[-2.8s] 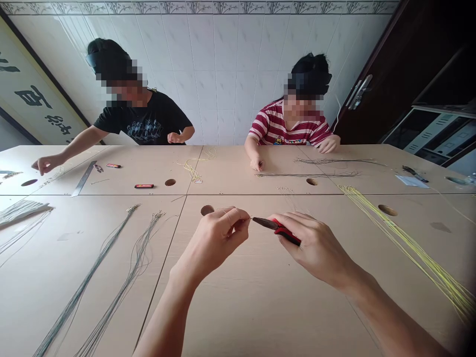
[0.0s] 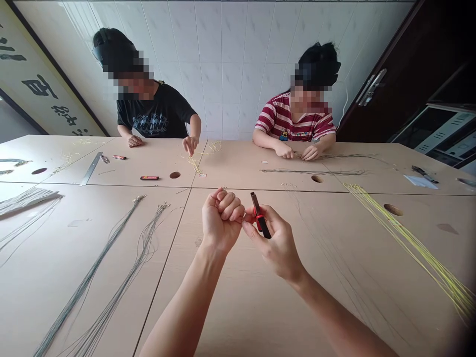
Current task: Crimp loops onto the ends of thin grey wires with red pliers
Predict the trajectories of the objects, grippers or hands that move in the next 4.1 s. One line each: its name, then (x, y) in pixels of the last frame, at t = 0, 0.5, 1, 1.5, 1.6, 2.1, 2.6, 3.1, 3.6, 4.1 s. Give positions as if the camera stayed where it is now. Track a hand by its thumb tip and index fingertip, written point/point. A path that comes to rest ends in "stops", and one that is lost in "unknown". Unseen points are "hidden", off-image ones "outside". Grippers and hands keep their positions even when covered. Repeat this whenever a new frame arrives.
red and black pliers: (260, 215) (268, 207) (267, 203) (265, 203) (266, 203) (266, 203) (273, 204) (270, 214) (269, 217) (304, 188)
thin grey wire: (244, 218) (249, 199) (253, 204) (253, 205) (253, 205) (253, 205) (255, 208) (255, 211) (250, 209) (272, 205)
left hand: (223, 189)/(217, 203) (249, 199)/(248, 202) (252, 203)/(250, 210) (251, 204)/(249, 211) (251, 204)/(249, 212) (251, 205)/(250, 212) (251, 207)/(248, 215) (253, 210)/(248, 216) (254, 211)/(251, 217) (255, 206)/(259, 215)
right hand: (243, 223)/(246, 215) (259, 210)/(259, 203) (257, 206)/(255, 199) (255, 206)/(253, 199) (255, 207)/(253, 199) (255, 206)/(253, 198) (262, 206)/(260, 194) (262, 215)/(253, 201) (264, 217)/(252, 203) (284, 196)/(285, 181)

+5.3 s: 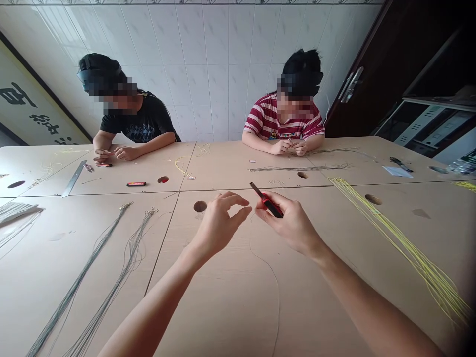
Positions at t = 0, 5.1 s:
red and black pliers: (266, 201) (295, 268)
left hand: (251, 207)/(253, 210) (157, 222)/(156, 223)
right hand: (256, 208)/(255, 207) (280, 267)/(279, 260)

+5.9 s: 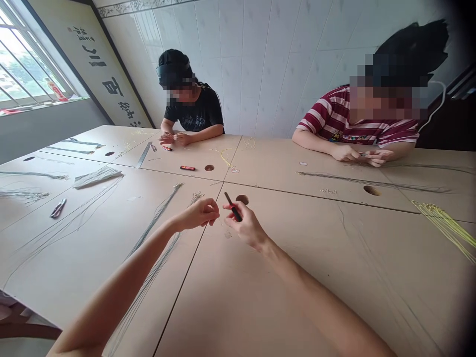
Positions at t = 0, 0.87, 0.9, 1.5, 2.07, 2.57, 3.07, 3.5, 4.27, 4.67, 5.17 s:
red and black pliers: (234, 207) (225, 206) (224, 206) (224, 205) (267, 174) (390, 132) (412, 130) (437, 127) (341, 189) (334, 189) (334, 187)
thin grey wire: (165, 258) (167, 256) (167, 256) (204, 226) (222, 209) (284, 193) (287, 212) (290, 232) (309, 230) stops
left hand: (220, 215)/(215, 214) (220, 211)/(215, 212) (220, 211)/(215, 212) (202, 235)/(189, 221) (204, 238)/(190, 223) unknown
right hand: (225, 218)/(226, 210) (219, 217)/(218, 209) (218, 218)/(218, 210) (219, 214)/(218, 209) (259, 183)/(258, 176) (352, 140)/(363, 128) unknown

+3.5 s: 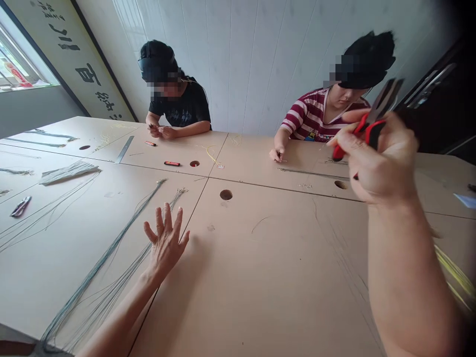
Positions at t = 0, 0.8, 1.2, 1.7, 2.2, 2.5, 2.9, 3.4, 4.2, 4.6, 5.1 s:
red and black pliers: (368, 126) (302, 178) (297, 179) (297, 177) (296, 177) (293, 179) (293, 178) (301, 179) (310, 181) (299, 184) (296, 184)
thin grey wire: (262, 219) (276, 216) (276, 217) (276, 217) (275, 217) (272, 219) (270, 217) (261, 216) (266, 214) (276, 219) (282, 222)
left hand: (188, 226)/(183, 210) (266, 193)/(268, 184) (267, 189)/(266, 190) (267, 188)/(267, 195) (266, 190)/(266, 197) (262, 191)/(264, 198) (258, 185)/(261, 190) (254, 185)/(254, 193) (250, 180)/(253, 187) (268, 189)/(271, 197) (273, 190)/(277, 197)
right hand: (335, 136)/(345, 122) (293, 177)/(292, 167) (292, 178)/(295, 168) (291, 178)/(293, 167) (289, 178)/(290, 167) (287, 178)/(287, 168) (287, 178)/(284, 170) (287, 176)/(286, 170) (288, 187)/(290, 184) (279, 188)/(281, 182) (278, 190)/(278, 183)

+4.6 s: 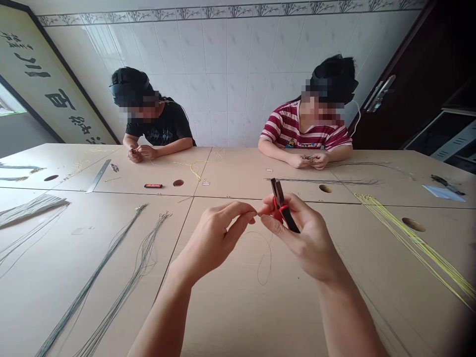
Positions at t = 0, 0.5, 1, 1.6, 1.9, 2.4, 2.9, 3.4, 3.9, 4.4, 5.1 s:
left hand: (251, 215)/(255, 223) (256, 215)/(262, 222) (250, 212)/(256, 221) (248, 206)/(255, 208) (248, 213)/(262, 206) (256, 222)/(272, 211) (251, 210)/(263, 197) (255, 211)/(260, 211) (254, 210)/(255, 217) stops
right hand: (263, 213)/(264, 206) (261, 215)/(261, 207) (264, 215)/(264, 205) (263, 214)/(260, 204) (265, 213)/(263, 201) (271, 206)/(270, 197) (265, 207)/(267, 197) (265, 210)/(265, 199) (262, 212)/(263, 198) (263, 213)/(261, 199) (262, 215)/(261, 205)

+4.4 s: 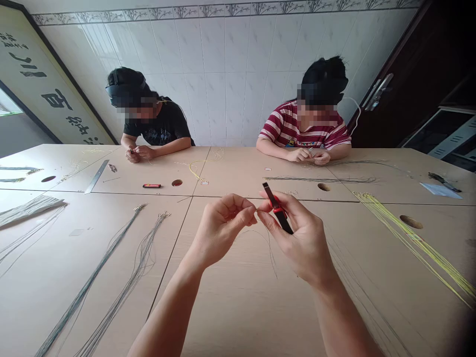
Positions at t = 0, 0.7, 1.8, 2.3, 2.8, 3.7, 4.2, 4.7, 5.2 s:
red and black pliers: (277, 208) (275, 211) (277, 208) (281, 206) (300, 192) (266, 206) (280, 217) (313, 207) (282, 195)
thin grey wire: (269, 248) (267, 249) (264, 249) (265, 249) (262, 235) (243, 225) (209, 250) (260, 235) (279, 253)
left hand: (254, 207)/(254, 215) (252, 207)/(252, 218) (250, 208)/(248, 220) (257, 208)/(254, 222) (259, 240)/(256, 248) (210, 191)/(219, 240) (139, 184)/(156, 173) (243, 204)/(254, 215) (288, 252)/(301, 292)
right hand: (261, 213)/(260, 198) (260, 214)/(259, 205) (261, 212)/(258, 199) (264, 209)/(261, 197) (282, 196)/(283, 184) (258, 200)/(259, 194) (272, 217)/(275, 201) (302, 205)/(303, 187) (274, 193)/(277, 181)

